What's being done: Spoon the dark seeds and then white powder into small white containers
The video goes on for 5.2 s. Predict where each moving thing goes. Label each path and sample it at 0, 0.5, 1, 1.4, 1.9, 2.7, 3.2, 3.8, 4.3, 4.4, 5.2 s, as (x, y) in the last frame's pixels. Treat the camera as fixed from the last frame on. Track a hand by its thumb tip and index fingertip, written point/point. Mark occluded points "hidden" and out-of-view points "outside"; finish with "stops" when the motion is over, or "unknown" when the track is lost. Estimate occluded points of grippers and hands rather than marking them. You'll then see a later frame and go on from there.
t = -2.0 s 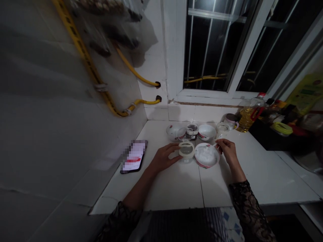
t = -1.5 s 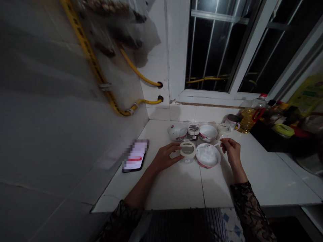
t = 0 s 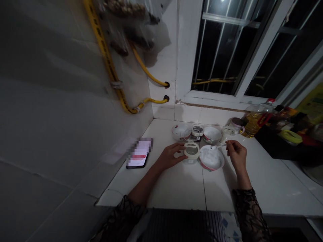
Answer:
small white plastic spoon: (220, 147) (217, 148) (218, 148) (221, 148) (222, 149) (219, 146) (219, 149) (220, 148) (221, 148) (222, 148) (201, 150)
right hand: (226, 141)/(226, 143) (220, 142)/(220, 147) (222, 142)/(221, 145) (225, 143)/(224, 145) (228, 144)/(227, 146) (225, 141)/(223, 143) (224, 142)/(224, 147) (224, 143)/(223, 147) (226, 144)/(224, 146) (226, 143)/(226, 146) (207, 149)/(205, 151)

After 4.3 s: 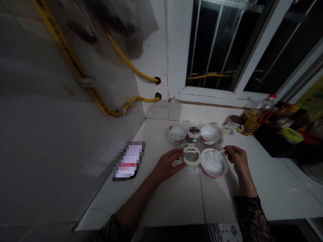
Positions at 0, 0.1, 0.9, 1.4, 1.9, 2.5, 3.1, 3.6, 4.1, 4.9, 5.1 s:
small white plastic spoon: (221, 151) (222, 151) (199, 156) (218, 153) (218, 153) (217, 152) (221, 151) (214, 148) (211, 150) (222, 151) (222, 151)
right hand: (225, 146)/(224, 149) (226, 146)/(225, 149) (206, 155)/(203, 157) (222, 148)/(221, 152) (221, 145)/(220, 150) (221, 148)/(219, 151) (225, 147)/(224, 149) (223, 144)/(220, 146) (222, 149)/(216, 150) (228, 146)/(227, 148) (227, 146)/(226, 148)

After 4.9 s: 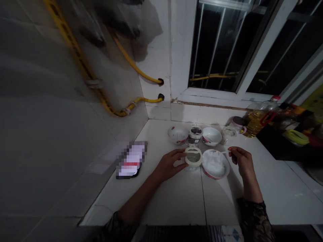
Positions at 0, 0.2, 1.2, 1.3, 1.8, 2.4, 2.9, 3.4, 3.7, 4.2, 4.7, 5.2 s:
small white plastic spoon: (224, 153) (224, 152) (218, 155) (217, 155) (224, 152) (219, 150) (211, 152) (218, 157) (223, 155) (215, 160) (221, 157) (213, 150)
right hand: (230, 147)/(229, 150) (229, 147)/(228, 149) (223, 148)/(221, 152) (223, 148)/(220, 152) (228, 147)/(227, 150) (226, 145)/(224, 148) (220, 150)/(215, 152) (221, 150)/(218, 154) (229, 148)/(228, 152) (217, 153)/(216, 158) (225, 150)/(223, 154) (223, 145)/(219, 149)

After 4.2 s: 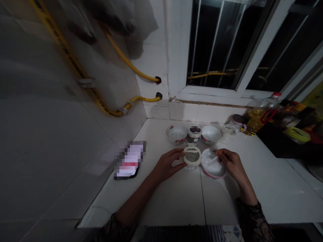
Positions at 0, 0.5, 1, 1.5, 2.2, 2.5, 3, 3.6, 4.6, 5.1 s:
small white plastic spoon: (215, 159) (221, 156) (212, 149) (218, 153) (219, 154) (215, 149) (218, 151) (217, 154) (215, 151) (215, 157)
right hand: (216, 152)/(215, 157) (224, 149)/(223, 153) (222, 144)/(218, 148) (224, 148)/(220, 152) (223, 148)/(221, 151) (223, 143)/(220, 148) (225, 146)/(222, 150) (221, 147)/(219, 151) (224, 148)/(219, 150) (217, 151)/(216, 155)

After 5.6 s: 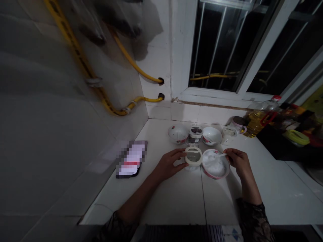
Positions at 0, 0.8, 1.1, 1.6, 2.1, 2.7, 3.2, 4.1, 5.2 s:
small white plastic spoon: (221, 155) (220, 153) (222, 153) (200, 157) (215, 154) (220, 155) (218, 154) (210, 150) (224, 157)
right hand: (224, 149)/(223, 153) (222, 151)/(221, 153) (225, 150)/(223, 152) (209, 156)/(204, 157) (220, 150)/(218, 153) (223, 149)/(222, 152) (221, 149)/(220, 152) (220, 148)/(215, 150) (226, 150)/(226, 153)

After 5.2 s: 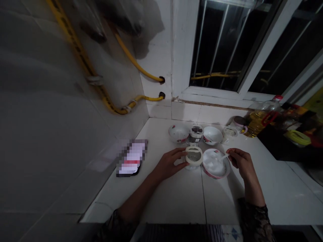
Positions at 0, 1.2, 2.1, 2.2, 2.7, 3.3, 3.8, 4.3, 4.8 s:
small white plastic spoon: (225, 157) (222, 150) (218, 157) (217, 158) (222, 156) (211, 149) (225, 154) (216, 156) (219, 156)
right hand: (227, 150)/(227, 153) (226, 145)/(225, 147) (221, 152)/(219, 155) (218, 152)/(217, 156) (225, 151)/(224, 153) (221, 145)/(217, 148) (231, 148)/(228, 151) (217, 153)/(217, 159) (220, 150)/(219, 155)

